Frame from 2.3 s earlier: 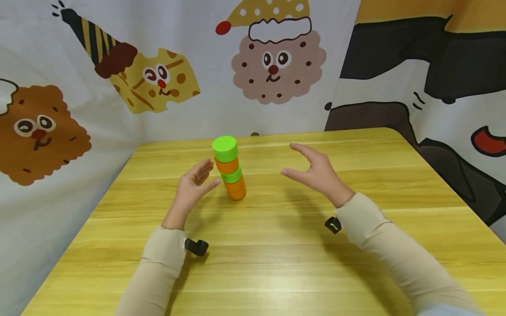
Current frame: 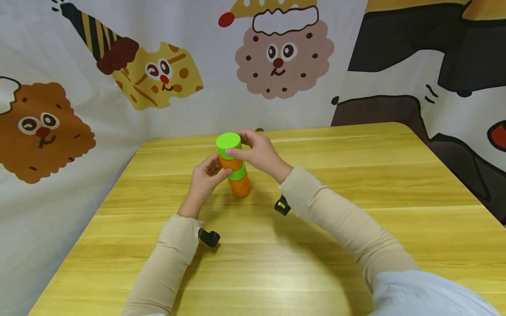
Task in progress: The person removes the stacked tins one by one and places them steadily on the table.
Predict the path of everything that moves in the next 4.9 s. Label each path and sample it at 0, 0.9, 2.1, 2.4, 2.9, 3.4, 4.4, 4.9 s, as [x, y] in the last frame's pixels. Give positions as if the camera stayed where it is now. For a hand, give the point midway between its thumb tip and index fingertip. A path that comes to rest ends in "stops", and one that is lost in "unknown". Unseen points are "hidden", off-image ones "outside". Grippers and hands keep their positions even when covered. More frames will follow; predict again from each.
green round tin: [229, 145] [237, 135] [259, 170] [261, 178] [261, 182] stops
right hand: [229, 143] [238, 133] [260, 169] [262, 177] [261, 182] [262, 183] [238, 151] [231, 154]

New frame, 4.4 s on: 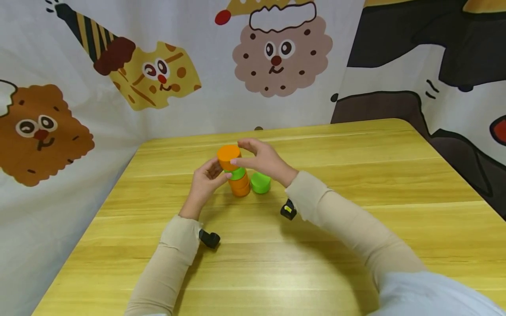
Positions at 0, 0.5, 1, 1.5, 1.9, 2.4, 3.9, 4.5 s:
orange round tin: [229, 158] [230, 158] [230, 156] [247, 153] [261, 154] [276, 161] [286, 179] [286, 179]
right hand: [236, 151] [229, 154] [230, 153] [247, 150] [262, 152] [277, 160] [287, 179] [287, 174]

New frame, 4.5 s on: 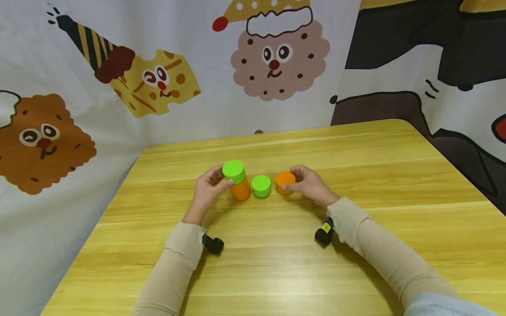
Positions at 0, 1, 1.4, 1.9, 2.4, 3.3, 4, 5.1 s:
green round tin: [234, 172] [234, 172] [233, 172] [234, 171] [236, 170] [268, 163] [291, 167] [310, 178]
right hand: [286, 177] [239, 165] [234, 167] [234, 168] [236, 167] [268, 163] [292, 166] [311, 178]

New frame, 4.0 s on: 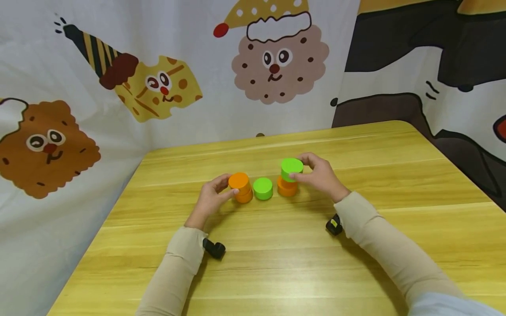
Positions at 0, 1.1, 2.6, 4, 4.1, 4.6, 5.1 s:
green round tin: [292, 169] [311, 180] stops
left hand: [237, 183] [237, 184] [237, 186] [242, 192] stops
right hand: [293, 169] [312, 180] [286, 165] [241, 181] stops

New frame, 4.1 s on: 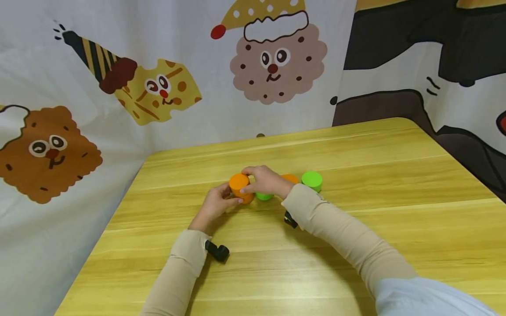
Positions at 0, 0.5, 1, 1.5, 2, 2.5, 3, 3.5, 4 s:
orange round tin: [240, 184] [239, 184] [242, 182] [255, 178] [281, 172] [309, 168] [331, 167] [336, 174] [335, 178]
right hand: [241, 182] [240, 183] [242, 182] [257, 178] [284, 171] [312, 169] [335, 167] [340, 173] [338, 178]

